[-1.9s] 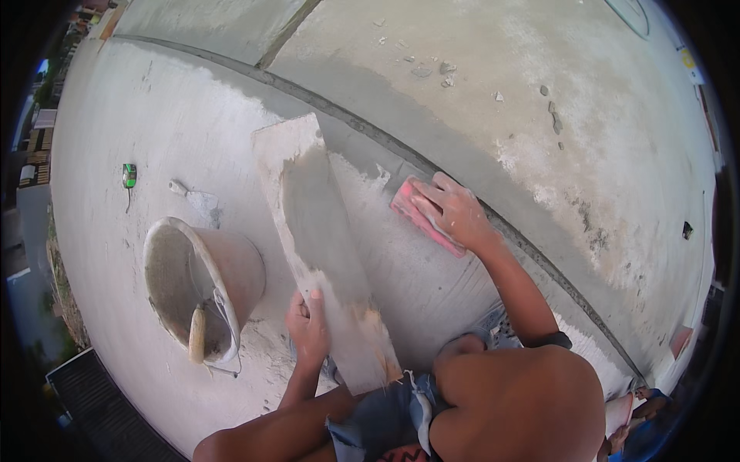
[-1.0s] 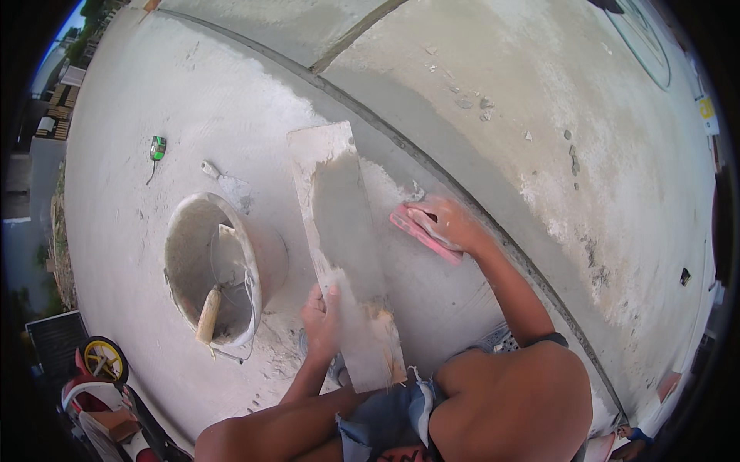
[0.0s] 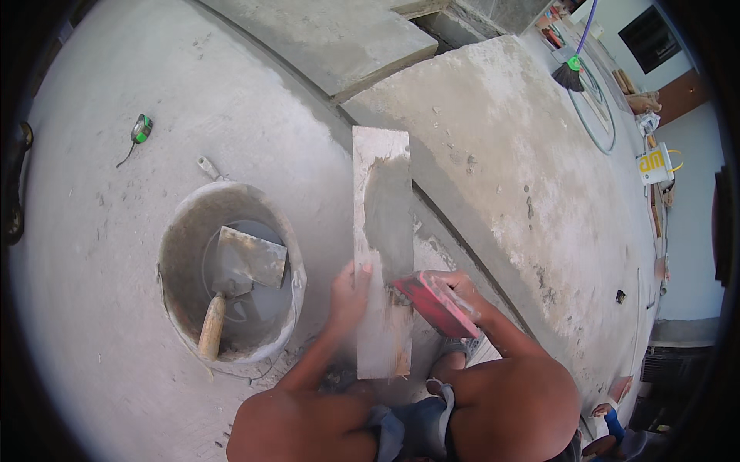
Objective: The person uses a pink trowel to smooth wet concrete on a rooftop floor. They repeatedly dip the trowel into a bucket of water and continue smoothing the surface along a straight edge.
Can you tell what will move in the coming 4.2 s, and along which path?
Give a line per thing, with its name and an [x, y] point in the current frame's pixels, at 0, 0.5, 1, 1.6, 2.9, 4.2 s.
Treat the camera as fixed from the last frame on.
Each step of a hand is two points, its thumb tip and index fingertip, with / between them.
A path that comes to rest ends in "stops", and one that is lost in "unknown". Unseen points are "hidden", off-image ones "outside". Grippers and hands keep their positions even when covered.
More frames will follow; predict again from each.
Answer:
pink plastic float trowel: [438, 305] [427, 198] [331, 154] [322, 142] [427, 258] [210, 241]
cement-smeared wooden board: [383, 251] [331, 250] [302, 251] [305, 242] [336, 245] [361, 268]
left hand: [365, 266]/[368, 262] [325, 280]/[323, 275] [310, 294]/[305, 288] [318, 292]/[312, 288] [323, 268]/[323, 262] [337, 268]/[334, 258]
right hand: [428, 284]/[416, 279] [431, 177]/[411, 173] [330, 137]/[332, 131] [319, 128]/[321, 125] [422, 239]/[415, 224] [182, 242]/[194, 252]

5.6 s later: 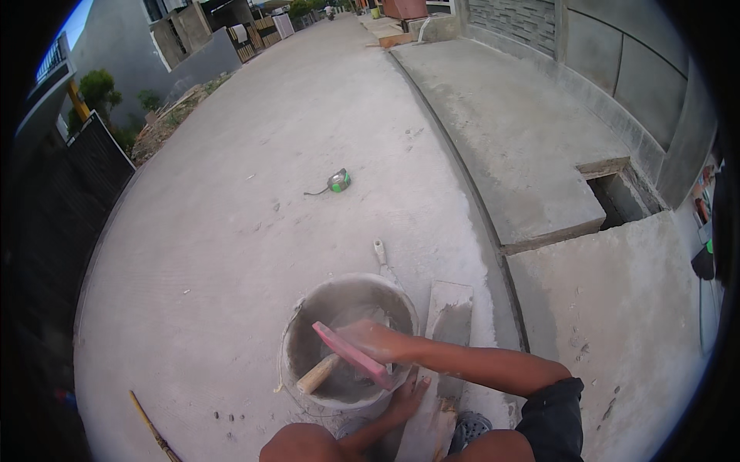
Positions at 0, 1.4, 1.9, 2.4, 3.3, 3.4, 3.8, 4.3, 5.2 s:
pink plastic float trowel: [351, 353] [490, 277] [500, 321] [496, 276] [522, 381] [529, 383] [500, 289] [507, 343] [494, 282]
cement-smeared wooden board: [442, 372] [416, 354] [421, 355] [416, 357] [418, 364] [416, 364] [414, 362] [419, 359] [408, 362]
left hand: [430, 380]/[429, 374] [400, 379]/[398, 375] [404, 380]/[406, 374] [400, 382]/[401, 380] [398, 388]/[401, 385] [396, 387]/[399, 384] [394, 386]/[397, 382] [398, 385]/[401, 380] [388, 392]/[389, 385]
right hand: [338, 334]/[329, 317] [493, 256]/[493, 261] [503, 302]/[503, 308] [501, 257]/[501, 265] [526, 364]/[521, 366] [532, 363]/[526, 365] [505, 271]/[504, 273] [511, 326]/[507, 325] [496, 262]/[496, 267]

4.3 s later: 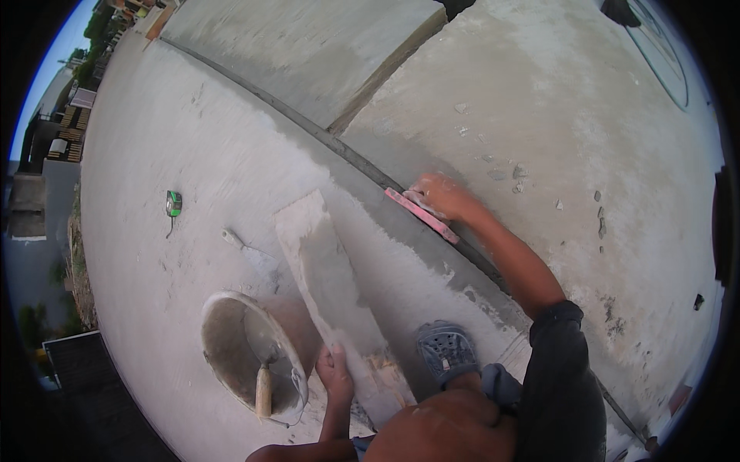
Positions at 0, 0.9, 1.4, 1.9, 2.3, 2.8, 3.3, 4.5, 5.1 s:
pink plastic float trowel: [422, 215] [360, 161] [466, 242] [412, 262] [391, 279] [367, 222] [365, 252] [387, 251] [380, 282]
cement-smeared wooden board: [338, 304] [334, 311] [346, 309] [336, 310] [342, 307] [328, 297] stops
right hand: [410, 196]/[409, 195] [343, 143]/[352, 143] [452, 224]/[455, 225] [409, 257]/[407, 235] [386, 275]/[384, 252] [361, 225]/[365, 206] [363, 251]/[362, 232] [385, 257]/[385, 235] [378, 286]/[375, 265]

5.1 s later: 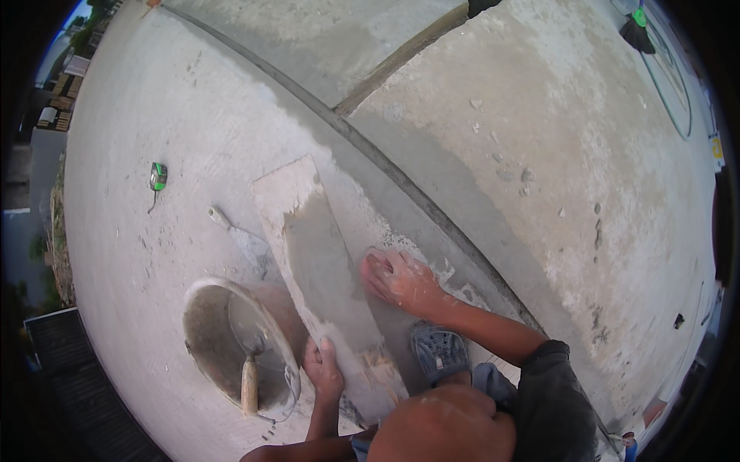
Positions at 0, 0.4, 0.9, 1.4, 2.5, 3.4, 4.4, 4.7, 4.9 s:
pink plastic float trowel: [378, 274] [357, 250] [344, 173] [352, 219] [338, 184] [268, 345] [252, 361] [377, 239] [355, 225]
cement-smeared wooden board: [326, 285] [320, 281] [325, 263] [326, 272] [324, 273] [372, 312] [356, 290] [333, 290] [322, 287]
left hand: [323, 340]/[324, 323] [320, 340]/[321, 324] [317, 328]/[319, 312] [322, 330]/[324, 315] [323, 342]/[324, 324] [359, 327]/[362, 315] [348, 326]/[350, 315] [343, 336]/[345, 323] [338, 343]/[338, 330]
right hand: [375, 278]/[374, 255] [357, 243]/[359, 219] [339, 176]/[340, 160] [329, 185]/[332, 177] [338, 192]/[328, 156] [245, 334]/[245, 317] [232, 353]/[231, 338] [356, 217]/[351, 193] [346, 208]/[348, 192]

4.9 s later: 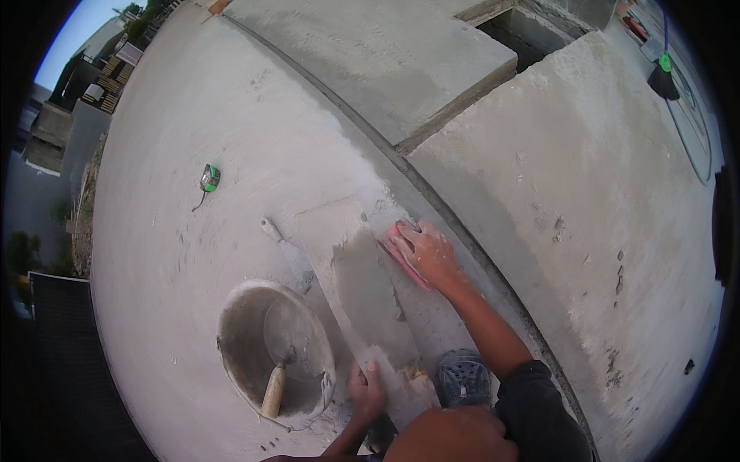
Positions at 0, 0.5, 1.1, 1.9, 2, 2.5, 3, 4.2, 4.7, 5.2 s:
pink plastic float trowel: [405, 255] [388, 200] [382, 218] [423, 181] [423, 174] [424, 179] [399, 225] [388, 208] [402, 229] [400, 295]
cement-smeared wooden board: [365, 308] [360, 302] [362, 300] [372, 301] [369, 305] [375, 305] [373, 312] [364, 304] [370, 295] [362, 293]
left hand: [371, 362]/[373, 351] [367, 364]/[365, 351] [372, 364]/[371, 350] [375, 368]/[375, 355] [376, 369]/[375, 357] [377, 369]/[377, 357] [375, 370]/[376, 360] [370, 371]/[369, 359] [367, 367]/[369, 352] [359, 351]/[361, 337]
right hand: [400, 238]/[402, 224] [382, 201]/[389, 191] [377, 202]/[380, 192] [411, 160]/[415, 162] [412, 150]/[422, 154] [412, 161]/[423, 165] [395, 203]/[401, 193] [388, 212]/[387, 201] [400, 237]/[399, 223] [393, 268]/[390, 257]

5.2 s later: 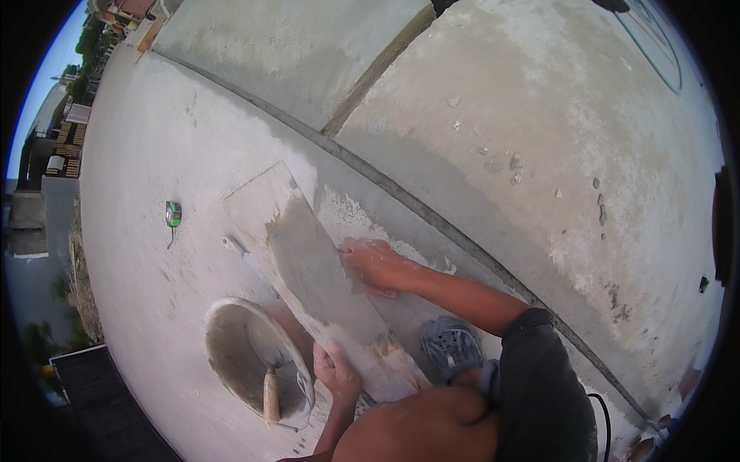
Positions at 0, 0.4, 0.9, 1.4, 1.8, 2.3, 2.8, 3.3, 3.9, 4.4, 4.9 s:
pink plastic float trowel: [364, 276] [366, 288] [391, 239] [352, 152] [356, 158] [393, 180] [367, 171] [484, 257] [355, 149] [376, 172] [457, 232]
cement-smeared wooden board: [320, 285] [313, 277] [309, 287] [326, 285] [328, 285] [331, 287] [327, 288] [340, 288] [332, 286] [333, 285] [338, 283]
left hand: [331, 343]/[333, 328] [318, 335]/[318, 317] [314, 344]/[318, 328] [332, 344]/[333, 328] stops
right hand: [350, 252]/[344, 241] [359, 272]/[354, 261] [376, 216]/[371, 213] [334, 134]/[344, 134] [340, 139]/[349, 141] [374, 160]/[380, 159] [351, 151]/[358, 152] [470, 232]/[473, 232] [337, 130]/[343, 127] [358, 154]/[362, 152] [444, 213]/[444, 212]

